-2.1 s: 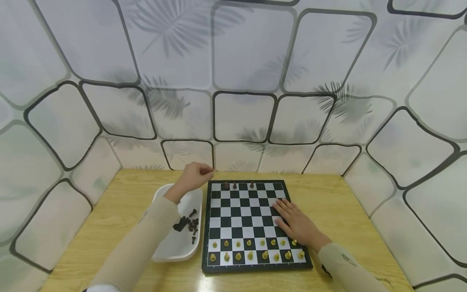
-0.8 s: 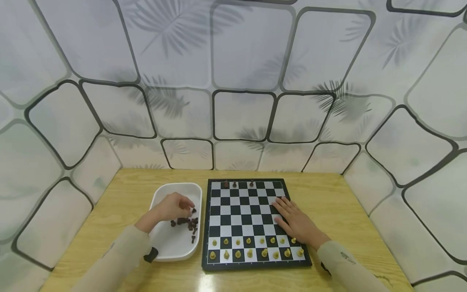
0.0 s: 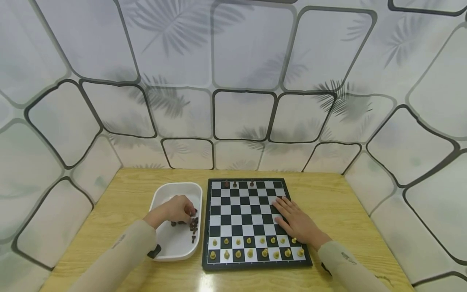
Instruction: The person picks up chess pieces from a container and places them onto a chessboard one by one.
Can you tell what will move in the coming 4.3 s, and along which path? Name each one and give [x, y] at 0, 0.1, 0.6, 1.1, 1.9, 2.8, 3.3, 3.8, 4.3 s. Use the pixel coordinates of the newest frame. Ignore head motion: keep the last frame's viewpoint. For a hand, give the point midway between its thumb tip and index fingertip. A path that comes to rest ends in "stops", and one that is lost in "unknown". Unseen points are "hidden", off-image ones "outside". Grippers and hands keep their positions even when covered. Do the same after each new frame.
dark brown chess pawn: [196, 220] [196, 220] [196, 220] [195, 220] [197, 211] [200, 185] [209, 182] [216, 181] [219, 181]
left hand: [194, 219] [194, 219] [195, 221] [194, 222] [196, 214] [200, 188] [209, 184] [216, 184] [218, 184]

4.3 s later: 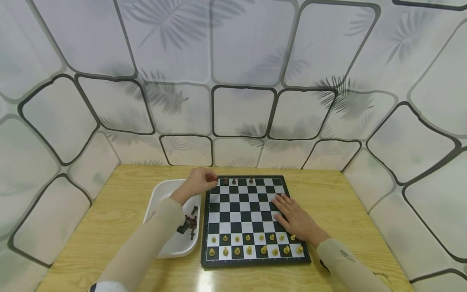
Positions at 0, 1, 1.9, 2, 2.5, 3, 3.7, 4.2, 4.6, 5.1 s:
dark brown chess pawn: [218, 178] [233, 183] [233, 188] stops
left hand: [217, 182] [233, 185] [234, 189] [234, 189] [234, 190] [230, 182] [198, 192] [191, 211] [189, 219] [186, 221]

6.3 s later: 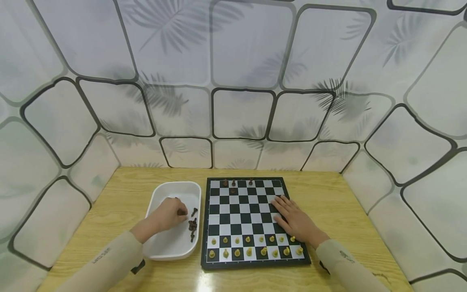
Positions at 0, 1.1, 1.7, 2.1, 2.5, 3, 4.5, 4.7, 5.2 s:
tall dark brown chess piece: [183, 213] [191, 192] [206, 180] [216, 176] [226, 172] [236, 174] [243, 179] stops
left hand: [188, 216] [196, 195] [210, 183] [219, 180] [230, 175] [239, 177] [245, 180] stops

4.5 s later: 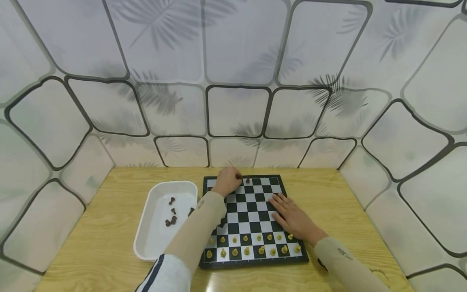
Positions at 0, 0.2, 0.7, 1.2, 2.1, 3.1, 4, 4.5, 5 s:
left hand: [242, 179] [241, 179] [241, 179] [240, 179] [233, 167] [195, 187] [192, 221] [191, 226] [192, 227]

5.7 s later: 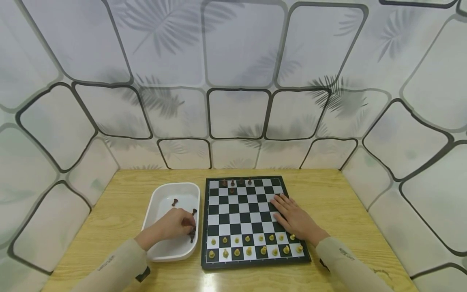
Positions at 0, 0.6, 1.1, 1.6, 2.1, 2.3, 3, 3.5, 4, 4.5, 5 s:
dark brown chess pawn: [193, 225] [193, 218] [191, 211] [192, 202] [197, 193] [201, 190] [210, 181] [217, 180] [221, 181] [223, 183] [223, 187]
left hand: [195, 229] [193, 219] [190, 212] [193, 204] [197, 194] [201, 191] [210, 184] [216, 182] [221, 184] [224, 185] [223, 188]

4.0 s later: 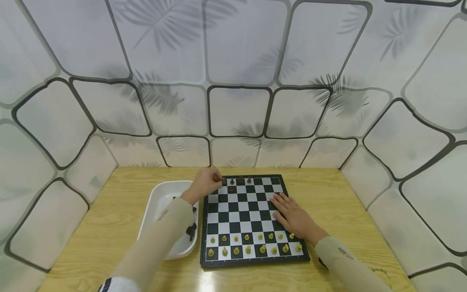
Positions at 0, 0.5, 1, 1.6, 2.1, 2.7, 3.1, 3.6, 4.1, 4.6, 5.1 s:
dark brown chess pawn: [221, 179] [223, 182] [222, 185] [222, 188] stops
left hand: [221, 182] [224, 184] [223, 186] [224, 188] [223, 187] [208, 178] [198, 184] [193, 202] [193, 220] [190, 231] [190, 233]

